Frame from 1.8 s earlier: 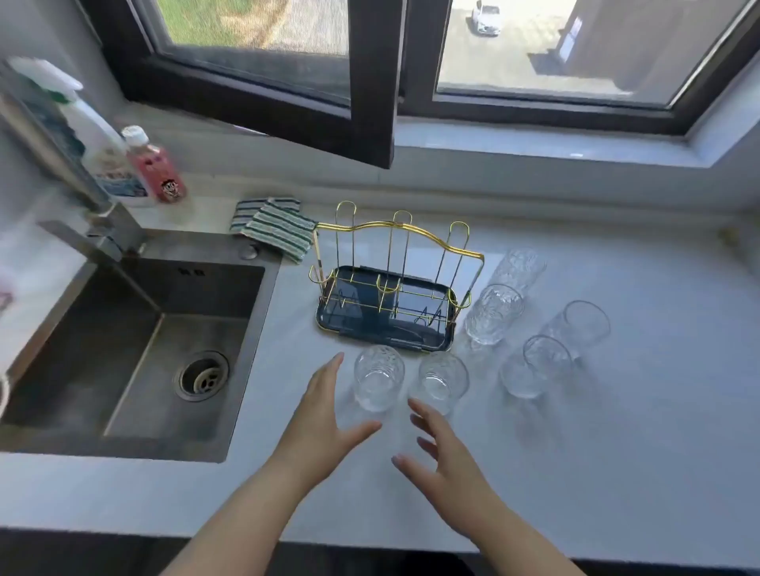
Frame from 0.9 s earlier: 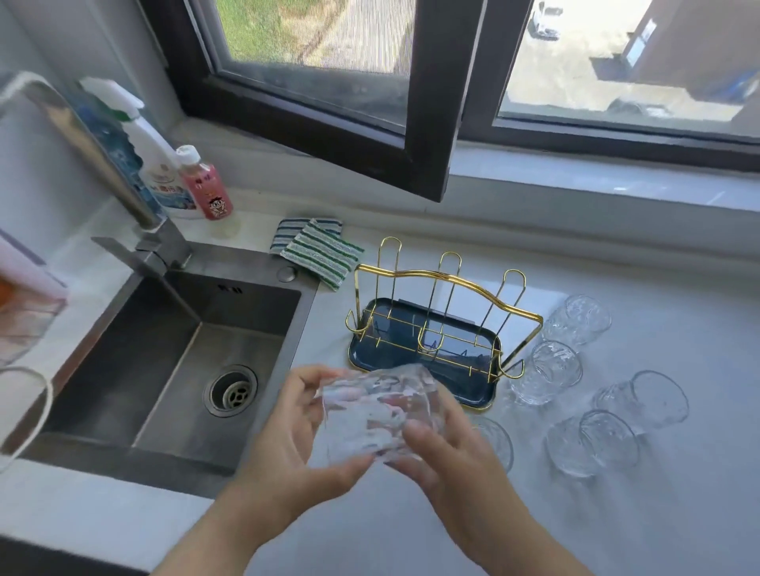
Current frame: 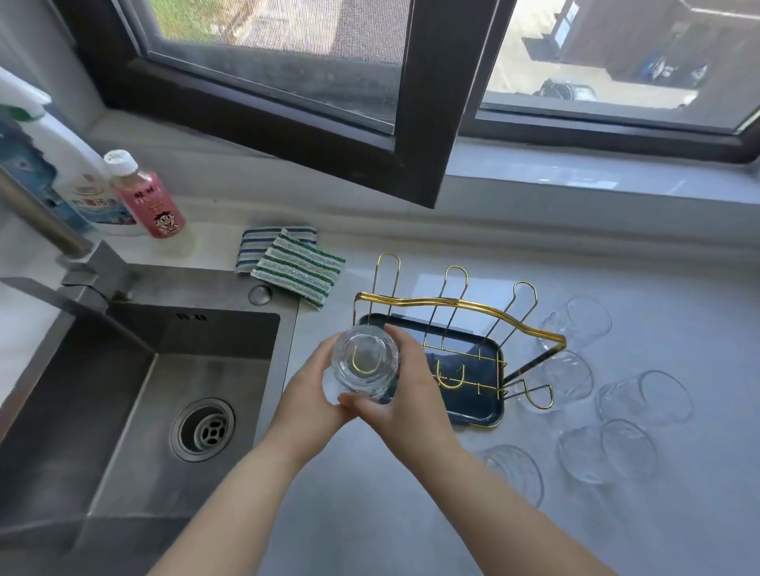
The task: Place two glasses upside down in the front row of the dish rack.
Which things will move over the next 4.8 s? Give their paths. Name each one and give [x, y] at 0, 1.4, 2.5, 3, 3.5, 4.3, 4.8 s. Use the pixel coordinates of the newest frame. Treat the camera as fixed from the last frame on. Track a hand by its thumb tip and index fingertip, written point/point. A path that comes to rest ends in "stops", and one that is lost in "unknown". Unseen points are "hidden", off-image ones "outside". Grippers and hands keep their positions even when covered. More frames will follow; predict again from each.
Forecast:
clear textured glass: [508, 477] [517, 487] [445, 379] stops
clear textured glass: [607, 451] [607, 451] [607, 451] [607, 451] [613, 453] [684, 461] [551, 398]
left hand: [375, 394]/[364, 335] [532, 538]/[515, 453] [460, 398]/[452, 321] [584, 484]/[591, 421] [644, 497]/[605, 405] [686, 546]/[669, 435] [547, 421]/[543, 340]
right hand: [342, 400]/[381, 323] [527, 557]/[529, 448] [424, 406]/[458, 330] [565, 478]/[609, 421] [602, 486]/[633, 440] outside/[695, 410] [530, 440]/[551, 359]

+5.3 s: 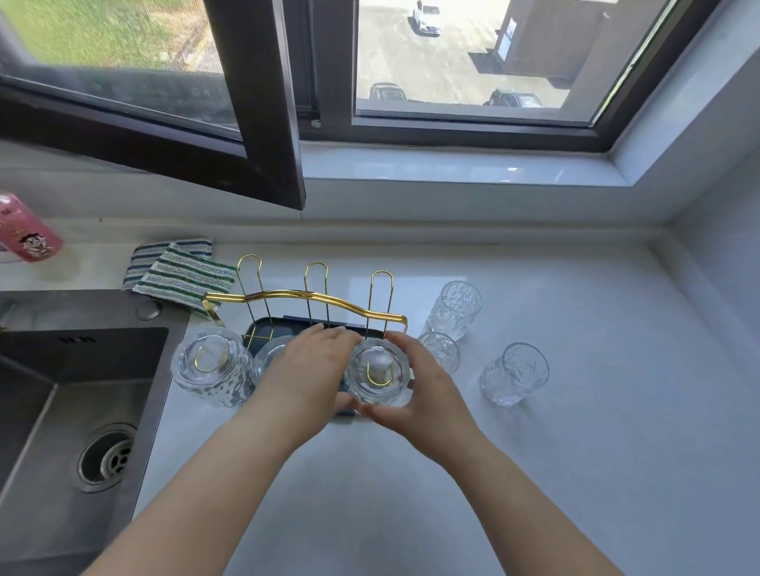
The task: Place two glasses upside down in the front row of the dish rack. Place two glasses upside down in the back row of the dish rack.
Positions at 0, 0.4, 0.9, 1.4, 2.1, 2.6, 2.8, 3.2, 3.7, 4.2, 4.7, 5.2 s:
clear textured glass: [438, 353] [438, 353] [433, 363] [462, 390] [462, 356] [401, 251] [388, 264] [379, 283] [376, 290] [373, 296] stops
clear textured glass: [514, 373] [514, 373] [514, 373] [514, 373] [514, 373] [514, 373] [514, 373] [514, 373] [514, 373] [514, 373] [521, 368] [524, 338]
left hand: [370, 388]/[367, 324] [382, 405]/[372, 329] [454, 436]/[416, 379] [468, 413]/[427, 359] [482, 408]/[452, 327] [399, 285]/[388, 216] [389, 292]/[383, 229] [375, 305]/[369, 256] [445, 284]/[444, 238] [542, 399]/[498, 334] [531, 395]/[515, 340] [548, 369]/[523, 309]
right hand: [353, 405]/[381, 332] [406, 425]/[429, 355] [417, 389]/[448, 335] [443, 423]/[460, 366] [512, 368]/[444, 339] [378, 292]/[404, 213] [372, 302]/[390, 234] [367, 315]/[377, 251] [442, 315]/[455, 263] [528, 409]/[561, 360] [509, 391]/[526, 359] [542, 373]/[533, 332]

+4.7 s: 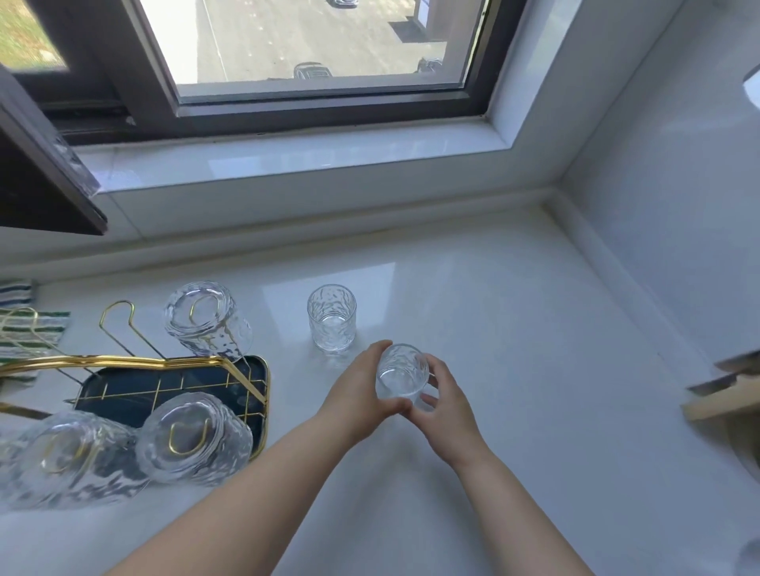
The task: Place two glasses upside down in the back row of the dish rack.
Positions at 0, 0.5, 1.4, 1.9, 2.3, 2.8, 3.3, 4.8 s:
clear textured glass: [401, 373] [287, 415] outside [67, 316] [94, 316] [113, 330] stops
clear textured glass: [332, 317] [332, 317] [332, 317] [332, 317] [332, 317] [332, 317] [334, 308] outside
left hand: [411, 404]/[393, 342] [375, 399]/[342, 329] [85, 331]/[62, 267] [105, 350]/[105, 295] [93, 353]/[101, 277] [316, 319]/[292, 259] [356, 330]/[298, 287] outside
right hand: [391, 402]/[409, 360] [364, 408]/[382, 343] [51, 330]/[67, 238] [87, 354]/[92, 278] [94, 352]/[99, 273] [319, 338]/[338, 287] [337, 344]/[353, 294] outside

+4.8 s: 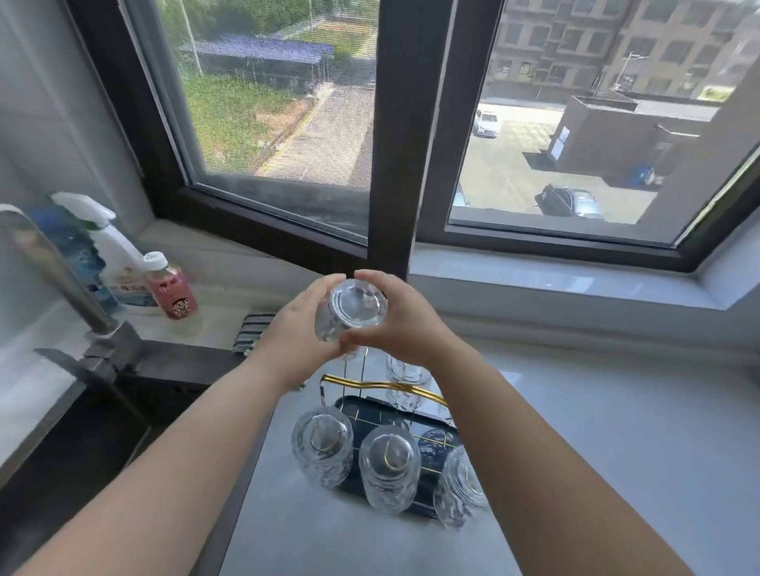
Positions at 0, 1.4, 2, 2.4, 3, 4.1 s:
clear textured glass: [351, 310] [352, 345] [357, 353] stops
left hand: [362, 340]/[350, 276] [352, 374]/[348, 324] [313, 476]/[306, 395] [331, 470]/[318, 398] [333, 475]/[322, 395] [387, 483]/[390, 407]
right hand: [340, 338]/[353, 271] [345, 377]/[351, 321] [331, 425]/[333, 384] [303, 465]/[326, 378] [346, 471]/[359, 384] [372, 494]/[394, 400]

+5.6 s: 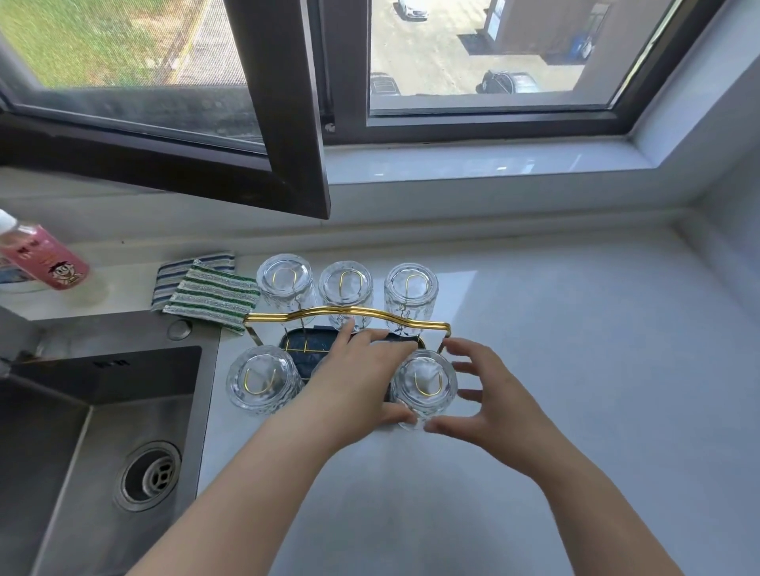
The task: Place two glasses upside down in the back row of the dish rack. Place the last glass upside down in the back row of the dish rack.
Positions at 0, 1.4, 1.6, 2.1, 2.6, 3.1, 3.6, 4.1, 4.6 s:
clear textured glass: [410, 295] [421, 278] [422, 275] [383, 274] stops
clear textured glass: [346, 292] [346, 292] [346, 292] [346, 292] [348, 281] [348, 278] [334, 281] stops
left hand: [425, 408]/[427, 330] [407, 306]/[407, 265] [408, 305]/[408, 265] [351, 305]/[352, 245] [349, 302]/[348, 252] [352, 307]/[350, 255] [298, 302]/[289, 236] [280, 309]/[279, 255] [267, 302]/[258, 240]
right hand: [421, 427]/[439, 343] [411, 319]/[422, 259] [412, 318]/[421, 259] [371, 305]/[368, 242] [343, 310]/[346, 260] [345, 311]/[347, 262] [327, 302]/[327, 238] [284, 300]/[289, 254] [302, 288]/[308, 238]

